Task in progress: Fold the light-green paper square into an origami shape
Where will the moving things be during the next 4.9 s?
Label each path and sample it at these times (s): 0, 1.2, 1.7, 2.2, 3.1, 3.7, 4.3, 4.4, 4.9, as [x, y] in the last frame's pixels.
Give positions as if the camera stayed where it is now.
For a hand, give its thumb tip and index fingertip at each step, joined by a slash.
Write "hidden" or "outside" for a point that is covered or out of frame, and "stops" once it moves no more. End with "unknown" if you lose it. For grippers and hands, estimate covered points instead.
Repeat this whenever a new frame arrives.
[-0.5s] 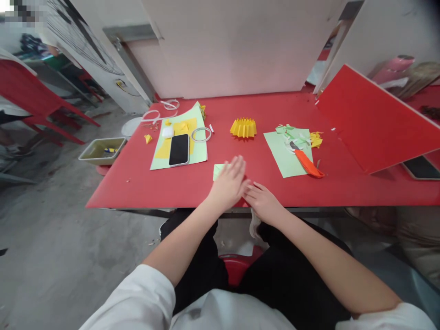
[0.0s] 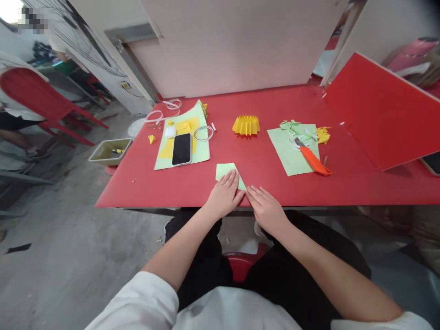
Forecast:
folded light-green origami paper: [228, 174] [232, 175] [232, 176] [234, 205] [233, 153] [223, 157] [221, 154] [225, 155] [252, 174]
left hand: [244, 190]/[238, 174] [241, 185]/[236, 172] [244, 189]/[238, 170] [234, 208]/[244, 195] [223, 157]/[235, 150] [219, 160]/[228, 147] [211, 143]/[209, 141] [212, 142]/[208, 138] [246, 180]/[247, 164]

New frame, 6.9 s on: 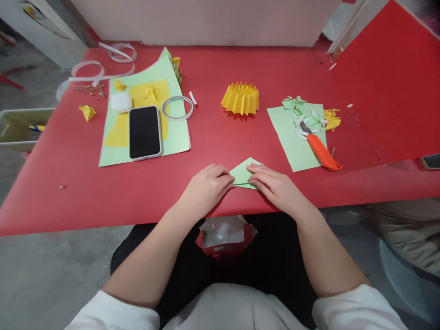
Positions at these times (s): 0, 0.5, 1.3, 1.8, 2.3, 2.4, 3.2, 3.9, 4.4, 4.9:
left hand: [235, 185]/[234, 182] [233, 181]/[232, 184] [231, 189]/[238, 180] [247, 217]/[244, 182] unknown
right hand: [254, 182]/[246, 181] [248, 179]/[244, 179] [247, 175]/[243, 176] [258, 175]/[252, 171] [260, 173]/[255, 170] [257, 174]/[251, 174] [251, 180]/[243, 181] [253, 180]/[244, 179] [255, 186]/[246, 180] [255, 188]/[245, 181]

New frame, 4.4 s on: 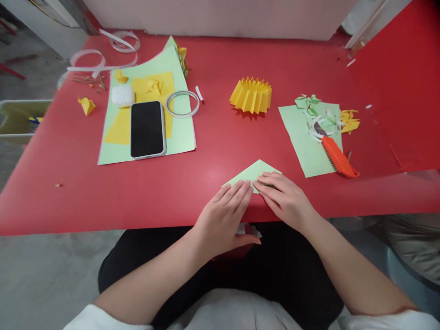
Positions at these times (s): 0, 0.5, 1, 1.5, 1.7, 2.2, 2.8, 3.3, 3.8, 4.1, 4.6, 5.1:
folded light-green origami paper: [253, 176] [252, 178] [253, 177] [258, 174] [258, 174] [261, 178] [261, 173] [258, 176] [258, 178] [258, 174] [258, 190] [293, 214]
left hand: [260, 243]/[251, 190] [248, 224]/[231, 183] [250, 224]/[237, 184] [266, 226]/[252, 182] [266, 225]/[252, 180] unknown
right hand: [264, 192]/[254, 184] [264, 194]/[254, 185] [265, 194]/[254, 184] [264, 194]/[251, 184] [268, 195]/[257, 185] [279, 197]/[269, 186] [248, 210]/[249, 181] [249, 211]/[251, 180] [249, 209]/[251, 180] [255, 209]/[256, 180] [306, 228]/[292, 228] [292, 217]/[284, 203]

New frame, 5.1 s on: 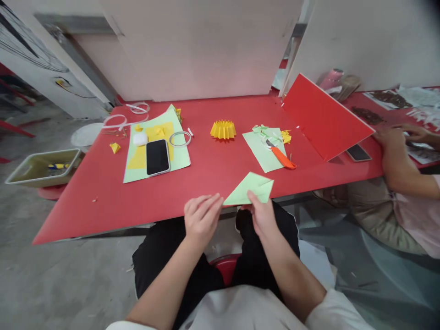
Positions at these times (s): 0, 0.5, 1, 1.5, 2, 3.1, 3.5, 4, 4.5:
folded light-green origami paper: [252, 190] [237, 116] [237, 119] [239, 123] [224, 136] [213, 136] [222, 134] [224, 135] [211, 136]
left hand: [217, 208]/[223, 200] [216, 147]/[188, 117] [211, 155]/[180, 124] [213, 156]/[196, 128] [218, 154]/[220, 148] [216, 152]/[200, 137] [216, 153]/[195, 133] [220, 161]/[218, 142] [209, 153]/[206, 142]
right hand: [248, 189]/[248, 186] [232, 123]/[229, 124] [237, 122]/[235, 128] [234, 129]/[234, 130] [228, 134]/[229, 140] [217, 139]/[229, 115] [228, 131]/[236, 115] [233, 129]/[230, 128] [222, 140]/[222, 136]

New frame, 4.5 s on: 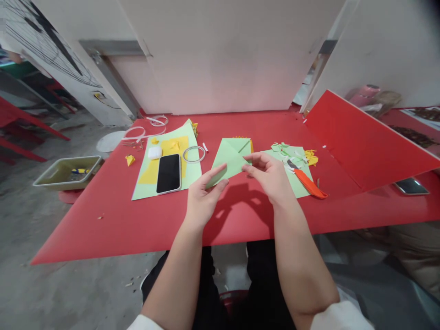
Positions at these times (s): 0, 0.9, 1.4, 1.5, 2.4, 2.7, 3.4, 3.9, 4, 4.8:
folded light-green origami paper: [231, 159] [235, 167] [237, 169] [237, 169] [238, 177] [241, 178] [241, 163] [241, 169] [239, 170] [237, 177]
left hand: [227, 179]/[224, 165] [235, 188]/[229, 167] [234, 188]/[230, 170] [234, 187]/[230, 171] [236, 192]/[237, 181] [235, 192]/[235, 179] [230, 185]/[217, 161] [234, 180]/[234, 177] [232, 179]/[232, 180] [232, 178]/[231, 181]
right hand: [244, 165]/[244, 159] [244, 162]/[246, 166] [246, 163]/[248, 169] [247, 163]/[249, 168] [241, 181]/[238, 178] [249, 178]/[241, 165] [240, 169]/[244, 159] [242, 169]/[240, 166] [238, 171]/[238, 167] [234, 176]/[233, 174]

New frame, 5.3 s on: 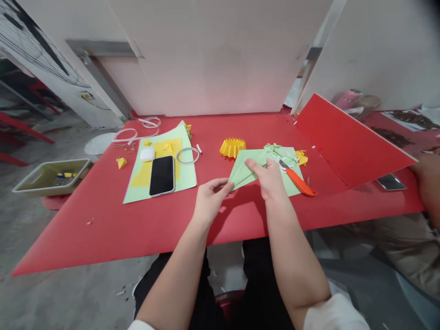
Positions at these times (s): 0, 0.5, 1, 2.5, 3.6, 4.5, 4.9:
folded light-green origami paper: [247, 168] [255, 163] [254, 163] [232, 162] [237, 160] [230, 164] [231, 165]
left hand: [235, 183]/[233, 181] [231, 186]/[226, 169] [231, 184]/[225, 168] [224, 177]/[219, 176] [235, 183]/[224, 168] [231, 183]/[231, 180] [230, 184]/[230, 185]
right hand: [246, 159]/[247, 159] [259, 154]/[263, 156] [258, 155]/[260, 155] [229, 172]/[228, 167] [239, 159]/[238, 160] [230, 166]/[231, 167] [230, 169]/[230, 167]

